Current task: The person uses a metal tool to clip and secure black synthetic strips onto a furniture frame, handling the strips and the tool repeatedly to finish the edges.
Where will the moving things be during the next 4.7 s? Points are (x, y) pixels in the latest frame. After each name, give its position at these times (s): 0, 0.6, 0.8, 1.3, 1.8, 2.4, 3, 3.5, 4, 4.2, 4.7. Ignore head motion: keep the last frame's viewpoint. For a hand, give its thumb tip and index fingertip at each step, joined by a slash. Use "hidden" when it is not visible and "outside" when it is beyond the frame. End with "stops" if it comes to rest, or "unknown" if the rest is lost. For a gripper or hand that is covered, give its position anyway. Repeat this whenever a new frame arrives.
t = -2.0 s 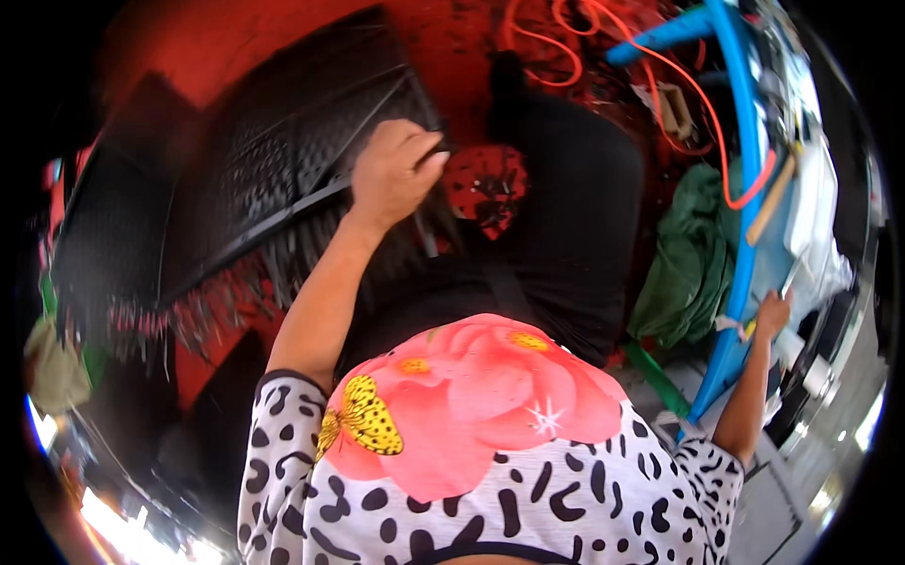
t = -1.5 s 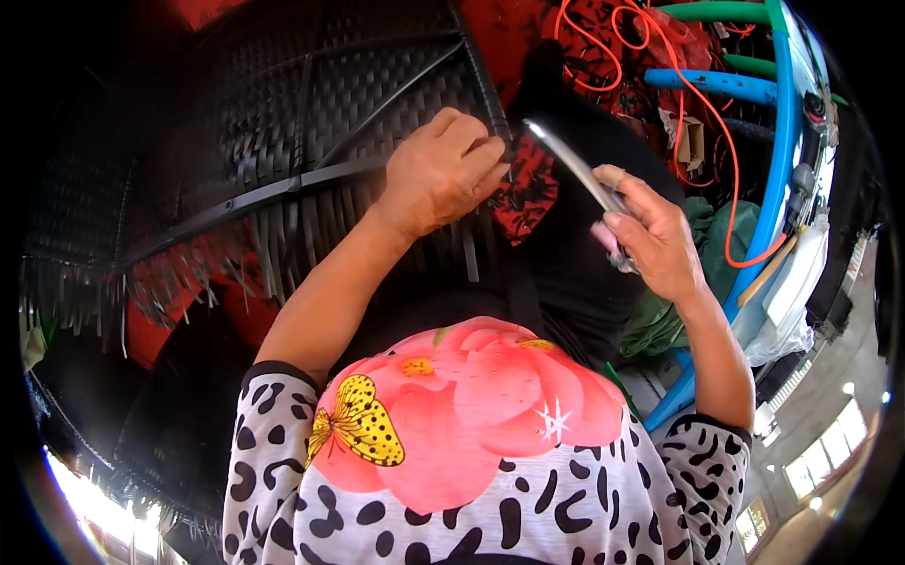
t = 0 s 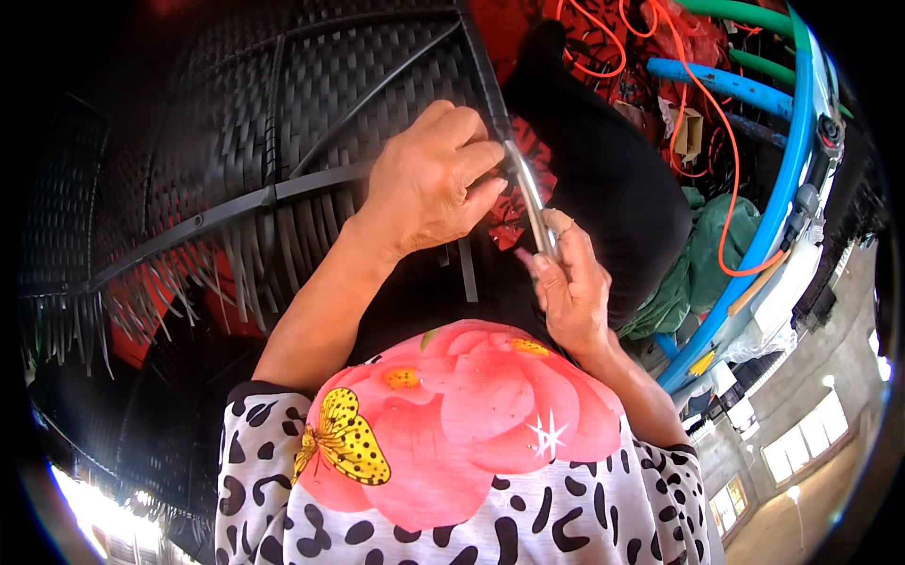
black woven wicker furniture frame: (240, 155) (246, 151) (247, 151) (243, 153) (243, 149) (236, 150) (233, 152) (244, 143) (263, 133) (270, 127) (275, 126)
curved metal weaving tool: (534, 209) (544, 213) (539, 211) (519, 211) (543, 206) (532, 207) (604, 136) (567, 108) (597, 101) stops
left hand: (490, 179)/(493, 151) (487, 182)/(496, 158) (483, 180)/(493, 158) (472, 178)/(487, 157) (467, 156)/(483, 130) (467, 137)/(473, 116) (472, 144)/(477, 114) (488, 148)/(483, 125) (483, 156)/(499, 133) (486, 157)/(497, 133) (490, 134)/(497, 110)
right hand: (537, 251)/(550, 207) (551, 265)/(551, 208) (550, 262)/(549, 211) (514, 243)/(524, 191) (533, 214)/(524, 160) (522, 203)/(511, 157) (553, 146)/(567, 131) (511, 130)/(511, 120) (521, 136)/(523, 125) stops

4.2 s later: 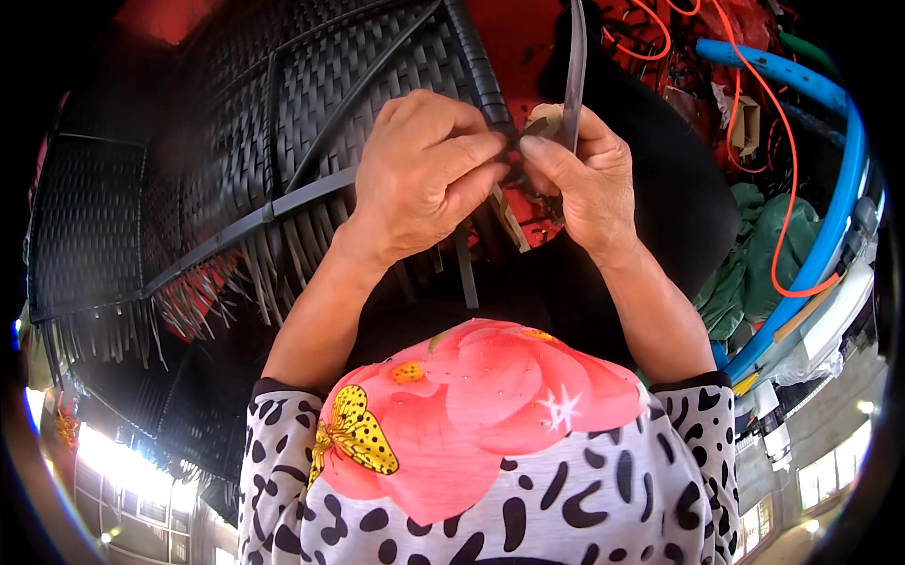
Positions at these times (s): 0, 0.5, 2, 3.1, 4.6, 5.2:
curved metal weaving tool: (573, 99) (575, 99) (583, 84) (577, 88) (579, 70) (577, 82)
left hand: (490, 164)/(495, 138) (494, 137)/(496, 111) (505, 122)/(479, 83) (499, 136)/(513, 119) (503, 137)/(515, 121) (509, 150)/(496, 146)
right hand: (524, 137)/(526, 124) (526, 138)/(526, 122) (534, 90)/(534, 85) (538, 95)/(546, 72) (544, 95)/(540, 101) (531, 111)/(545, 114)

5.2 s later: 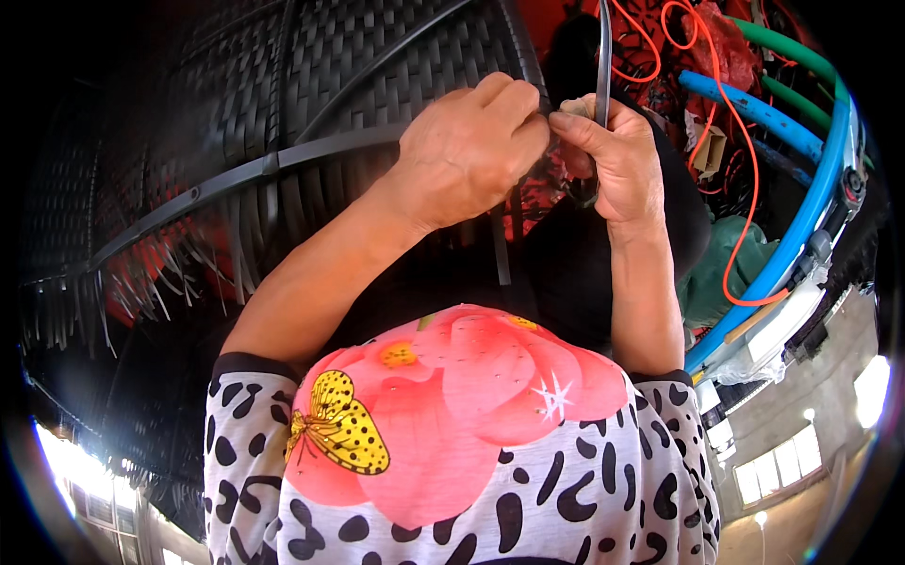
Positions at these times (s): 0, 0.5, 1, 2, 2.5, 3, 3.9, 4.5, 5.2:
black woven wicker furniture frame: (247, 120) (250, 118) (254, 116) (247, 111) (214, 135) (215, 343) (248, 334) (244, 249) (238, 204)
curved metal weaving tool: (602, 96) (594, 93) (582, 85) (574, 108) (577, 113) (686, 248) (755, 263) (637, 201) (601, 185)
left hand: (523, 143)/(513, 138) (512, 134)/(525, 123) (514, 130)/(530, 114) (497, 118)/(523, 87) (500, 90)/(520, 63) (584, 229)/(622, 183) (676, 249)/(740, 221) (586, 236)/(618, 209) (538, 180)/(545, 135)
right hand: (555, 112)/(564, 117) (542, 104)/(552, 118) (543, 85)/(549, 95) (525, 118)/(546, 84) (540, 115)/(560, 65) (615, 254)/(664, 196) (725, 261)/(735, 220) (611, 209)/(606, 206) (551, 211)/(578, 145)

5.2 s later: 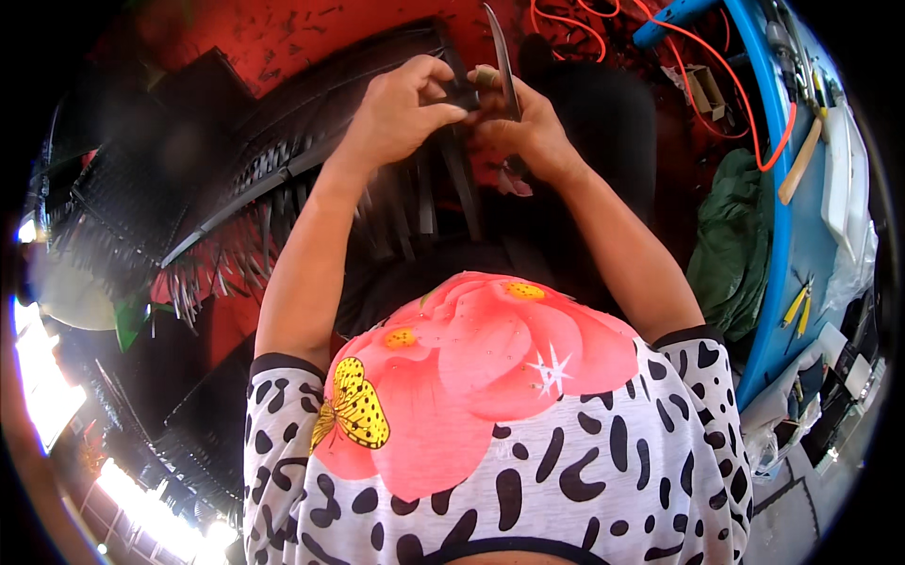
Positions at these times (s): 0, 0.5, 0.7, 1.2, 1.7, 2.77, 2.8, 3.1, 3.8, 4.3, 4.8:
black woven wicker furniture frame: (262, 141) (254, 158) (256, 157) (261, 156) (259, 147) (279, 48) (283, 41) (291, 40) (297, 42) (298, 49) (195, 24)
curved metal weaving tool: (509, 88) (501, 90) (502, 80) (495, 92) (520, 90) outside outside outside outside outside outside
left hand: (454, 104)/(439, 74) (450, 109)/(439, 80) (459, 114)/(445, 84) (447, 107)/(445, 85) (465, 109)/(440, 70) outside outside outside outside outside outside
right hand: (480, 123)/(473, 72) (461, 113)/(458, 84) (483, 85)/(462, 82) (464, 108)/(454, 84) (515, 65)/(492, 74) outside outside outside outside outside outside

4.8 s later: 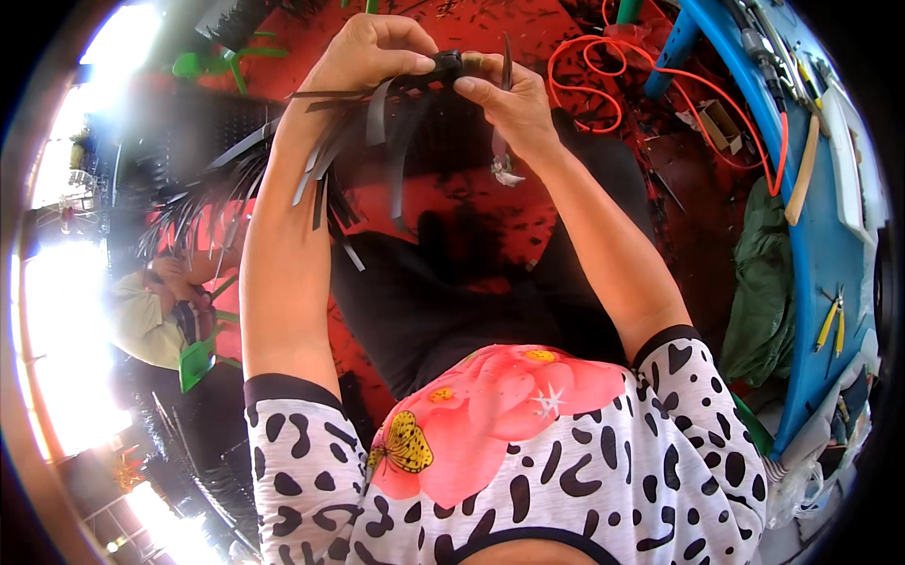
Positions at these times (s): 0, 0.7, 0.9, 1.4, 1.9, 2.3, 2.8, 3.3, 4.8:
black woven wicker furniture frame: (262, 141) (253, 123) (256, 124) (252, 152) (290, 229) (314, 262) (342, 250) (343, 242) (328, 159)
curved metal weaving tool: (505, 96) (493, 88) (497, 86) (492, 105) (499, 214) (522, 232) (559, 205) (548, 215) (495, 242)
left hand: (422, 60)/(430, 51) (429, 46)/(431, 52) (433, 48)/(435, 53) (429, 92)/(437, 90) (444, 237)/(440, 235) (478, 274)/(469, 265) (514, 253)/(496, 247) (497, 244)/(485, 242) (337, 123)/(341, 134)
right hand: (455, 78)/(454, 62) (441, 72)/(442, 64) (446, 67)/(443, 63) (445, 97)/(441, 105) (459, 242)/(460, 224) (492, 267)/(486, 245) (537, 167)/(527, 170) (516, 195)/(505, 183) (460, 233)/(457, 219)

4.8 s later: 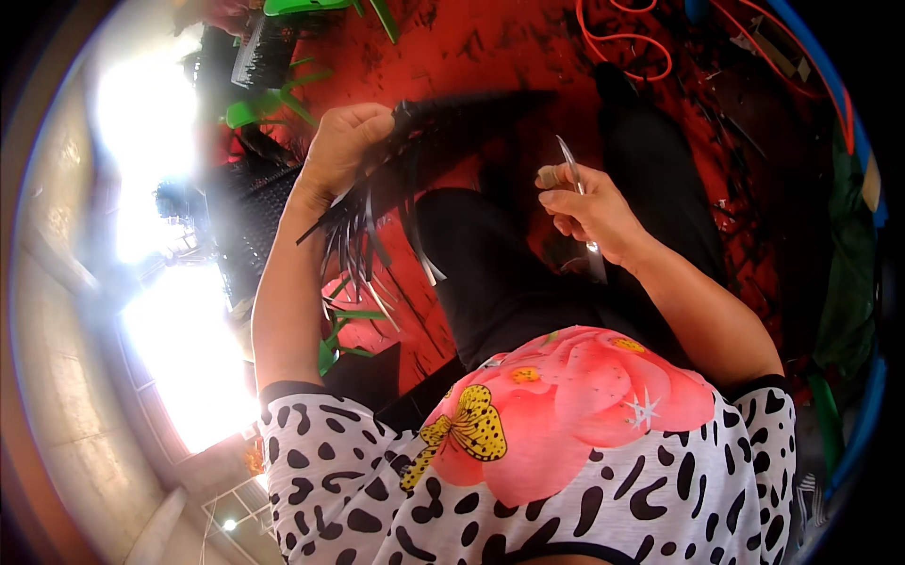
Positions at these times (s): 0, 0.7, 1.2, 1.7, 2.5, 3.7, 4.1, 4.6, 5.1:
black woven wicker furniture frame: (396, 148) (401, 195) (397, 193) (399, 185) (402, 185) (411, 171) stops
curved metal weaving tool: (581, 201) (593, 223) (605, 211) (590, 196) (534, 122) (545, 144) stops
left hand: (393, 115)/(404, 123) (389, 113)/(401, 124) (410, 95)/(420, 107) (421, 75)/(423, 81) (427, 97)/(432, 94) (391, 74)/(392, 72) (384, 70)/(385, 69) stops
right hand: (543, 195)/(540, 182) (563, 227)/(566, 222) (574, 205)/(578, 207) (549, 180)/(554, 185) (491, 106)/(488, 102) (501, 136)/(504, 136) stops

